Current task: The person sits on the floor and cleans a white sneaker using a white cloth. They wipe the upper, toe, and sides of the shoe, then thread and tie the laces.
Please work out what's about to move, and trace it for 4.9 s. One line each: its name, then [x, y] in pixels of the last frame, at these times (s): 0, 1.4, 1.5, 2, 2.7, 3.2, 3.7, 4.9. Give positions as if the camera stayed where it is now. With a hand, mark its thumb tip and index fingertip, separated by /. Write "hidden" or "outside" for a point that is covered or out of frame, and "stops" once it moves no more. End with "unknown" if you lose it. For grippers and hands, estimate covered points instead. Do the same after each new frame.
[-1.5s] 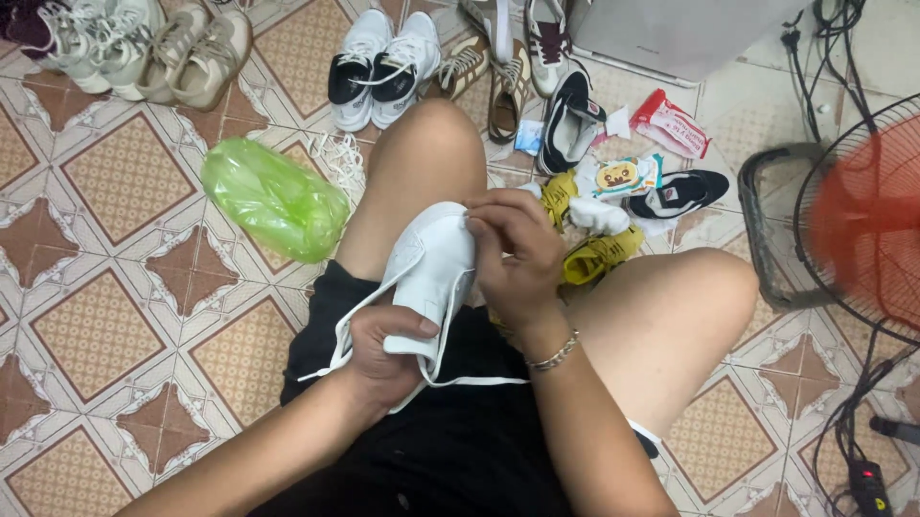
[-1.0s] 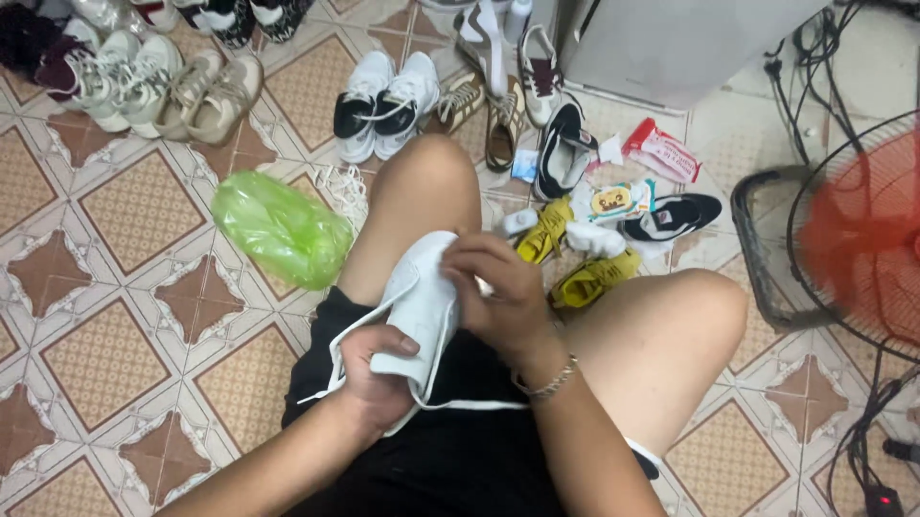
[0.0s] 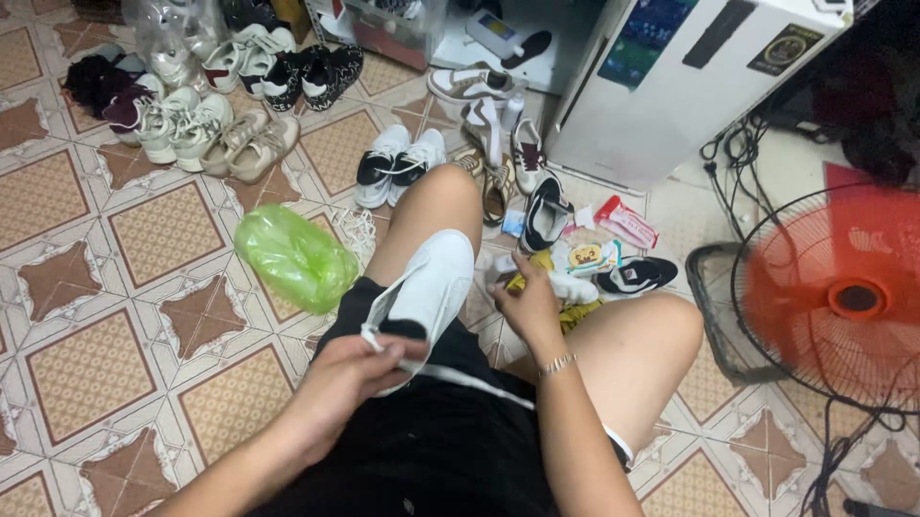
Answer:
white sneaker: [424, 299] [419, 295] [419, 295] [401, 317] [386, 307] [383, 314] [383, 314] [393, 306]
white shoelace: [438, 372] [441, 356] [442, 353] [463, 341] [452, 290] [438, 283] [438, 282] [491, 353]
left hand: [392, 344]/[415, 341] [442, 354]/[446, 352] [433, 347]/[439, 339] [401, 290]/[425, 231] [352, 287]/[356, 273] [398, 288]/[398, 275] [402, 289]/[404, 277] [398, 292]/[386, 258]
right hand: [494, 284]/[513, 257] [452, 369]/[449, 345] [457, 355]/[452, 343] [474, 314]/[474, 303] [457, 298]/[460, 286] [434, 280]/[446, 253] [428, 280]/[437, 252] [673, 487]/[662, 458]

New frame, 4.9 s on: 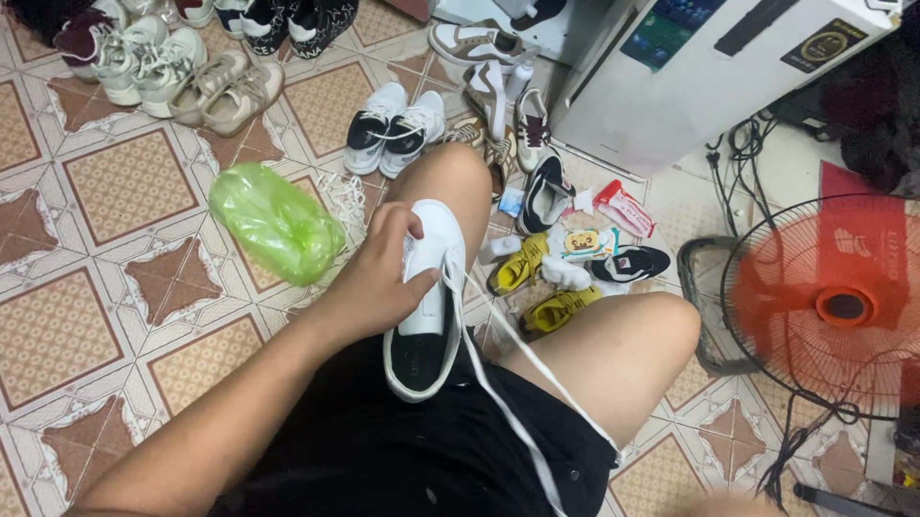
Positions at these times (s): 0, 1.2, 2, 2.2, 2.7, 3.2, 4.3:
white sneaker: [427, 294] [430, 284] [442, 261] stops
white shoelace: [510, 345] [557, 352] [531, 372] [547, 349] [536, 342] [528, 335] [519, 354]
left hand: [431, 279]/[421, 242] [438, 295]/[395, 224] [535, 365]/[546, 350] [525, 329]/[530, 321] [527, 358]/[530, 342] [517, 333]/[508, 327] [519, 342]/[509, 334]
right hand: [703, 494]/[690, 464] outside/[771, 479] [512, 385]/[501, 376] [517, 387]/[512, 351] [518, 362]/[522, 320] [514, 351]/[530, 336] [516, 356]/[524, 345]

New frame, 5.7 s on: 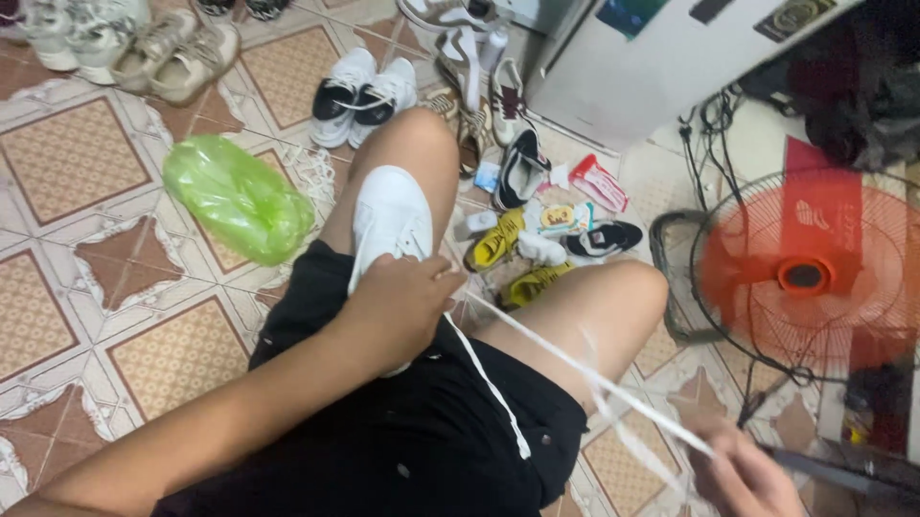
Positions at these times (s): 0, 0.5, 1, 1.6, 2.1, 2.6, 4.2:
white sneaker: [391, 244] [395, 240] [366, 249] [366, 249] [366, 249] [379, 259] [390, 252]
white shoelace: [539, 342] [530, 328] [534, 308] [428, 270] [405, 211] [395, 223] hidden
left hand: [453, 306]/[469, 268] [459, 310]/[473, 291] [474, 346]/[512, 316] [409, 271]/[438, 258] [363, 219]/[379, 208] [371, 209]/[373, 198] [378, 224]/[377, 211]

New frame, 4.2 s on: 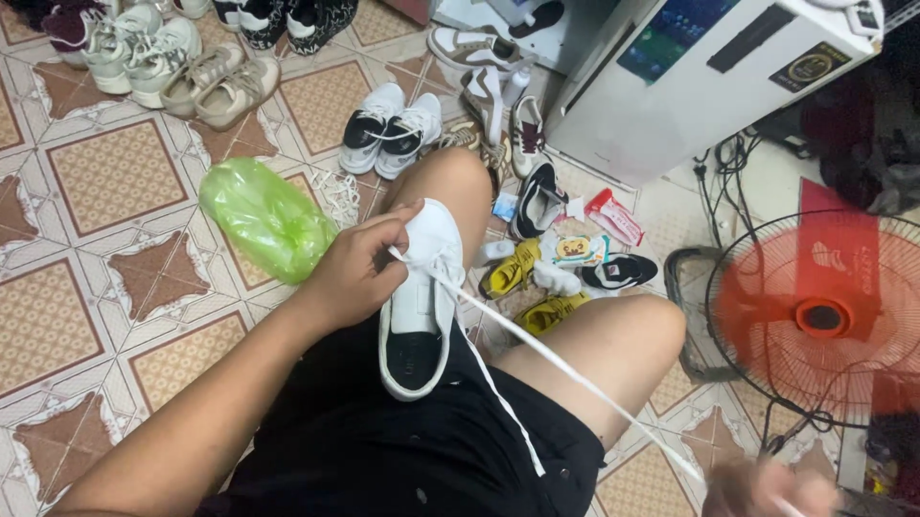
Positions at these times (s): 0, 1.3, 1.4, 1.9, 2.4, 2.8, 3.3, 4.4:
white sneaker: [421, 297] [413, 310] stops
white shoelace: hidden [455, 327] [457, 349] [461, 368] [443, 350] [444, 317] [446, 307] [430, 346]
left hand: [401, 261]/[401, 248] [414, 276]/[424, 257] [415, 276]/[426, 261] [409, 272]/[427, 233] [427, 254]/[427, 241] [438, 269]/[423, 249] [422, 285]/[443, 253] [417, 255]/[427, 241]

